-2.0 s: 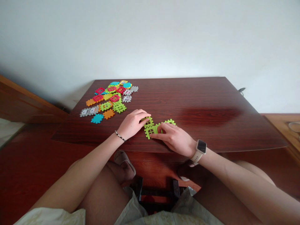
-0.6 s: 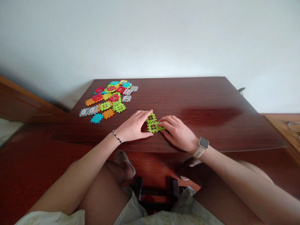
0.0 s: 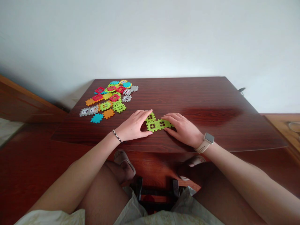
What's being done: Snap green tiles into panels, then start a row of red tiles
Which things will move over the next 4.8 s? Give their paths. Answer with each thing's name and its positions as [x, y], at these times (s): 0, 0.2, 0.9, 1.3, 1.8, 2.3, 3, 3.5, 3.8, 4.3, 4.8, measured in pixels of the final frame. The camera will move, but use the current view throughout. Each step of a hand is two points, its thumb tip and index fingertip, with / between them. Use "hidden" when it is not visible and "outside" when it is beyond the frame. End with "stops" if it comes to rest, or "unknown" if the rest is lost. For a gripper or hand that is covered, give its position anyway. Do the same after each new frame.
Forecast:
left hand: [151, 132]/[155, 111] [151, 132]/[155, 112] [151, 132]/[155, 113] [151, 132]/[156, 114] [151, 132]/[156, 117] [151, 131]/[153, 122] [151, 131]/[153, 123] [151, 130]/[155, 122] [151, 129]/[156, 121] stops

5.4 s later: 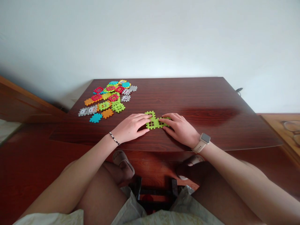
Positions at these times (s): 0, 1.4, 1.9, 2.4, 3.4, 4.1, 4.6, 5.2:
left hand: [148, 129]/[153, 122] [146, 126]/[150, 122] [149, 124]/[153, 122] [148, 124]/[152, 120] [148, 120]/[146, 110] [148, 120]/[146, 112] [150, 119]/[147, 112] [151, 121]/[148, 113]

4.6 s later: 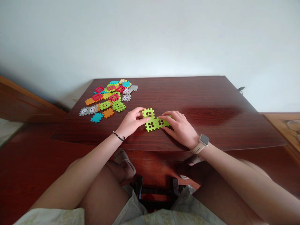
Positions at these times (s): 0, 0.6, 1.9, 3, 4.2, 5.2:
left hand: [151, 119]/[148, 112] [153, 121]/[149, 113] [149, 116]/[146, 110] [150, 123]/[155, 122] [120, 111]/[118, 100] [125, 110]/[124, 100]

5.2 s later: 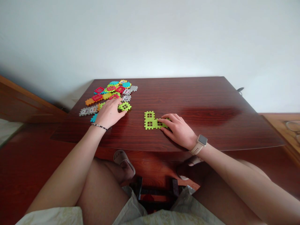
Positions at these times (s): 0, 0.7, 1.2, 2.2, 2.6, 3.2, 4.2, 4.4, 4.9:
green window tile panel: [155, 123] [156, 124] [159, 125] [158, 126] [159, 125] [159, 124] [162, 128] stops
green window tile: [125, 107] [148, 115] [154, 118] [158, 118] [161, 117] [164, 116] [162, 120] stops
left hand: [125, 111]/[124, 101] [147, 120]/[147, 109] [154, 124]/[155, 112] [156, 124]/[157, 113] [155, 124]/[159, 112] [153, 125]/[153, 113] [156, 129]/[156, 118] stops
right hand: [162, 128]/[157, 122] [162, 128]/[158, 121] [161, 127]/[158, 119] [165, 120]/[163, 116] [166, 118]/[165, 114] [169, 115]/[167, 112] [167, 118]/[165, 116] stops

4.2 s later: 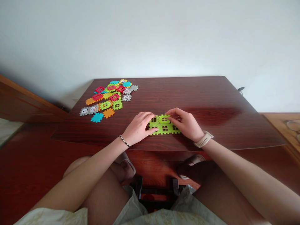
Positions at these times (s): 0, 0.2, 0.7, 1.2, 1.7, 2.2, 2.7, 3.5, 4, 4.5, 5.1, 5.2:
right hand: [168, 118]/[166, 116] [168, 118]/[167, 117] [168, 118]/[167, 117] [168, 118]/[167, 116] [168, 118]/[167, 117] [167, 118]/[166, 117] [167, 118]/[166, 117] [170, 120]/[165, 114] [164, 128]/[161, 113] [163, 131]/[161, 113] [166, 134]/[161, 110] [166, 134]/[161, 110]

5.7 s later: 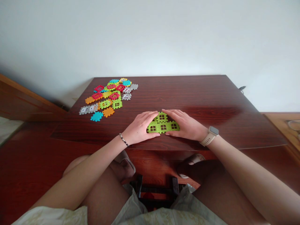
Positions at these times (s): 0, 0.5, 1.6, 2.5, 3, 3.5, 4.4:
right hand: [166, 133]/[161, 110] [165, 134]/[161, 110] [165, 133]/[161, 117] stops

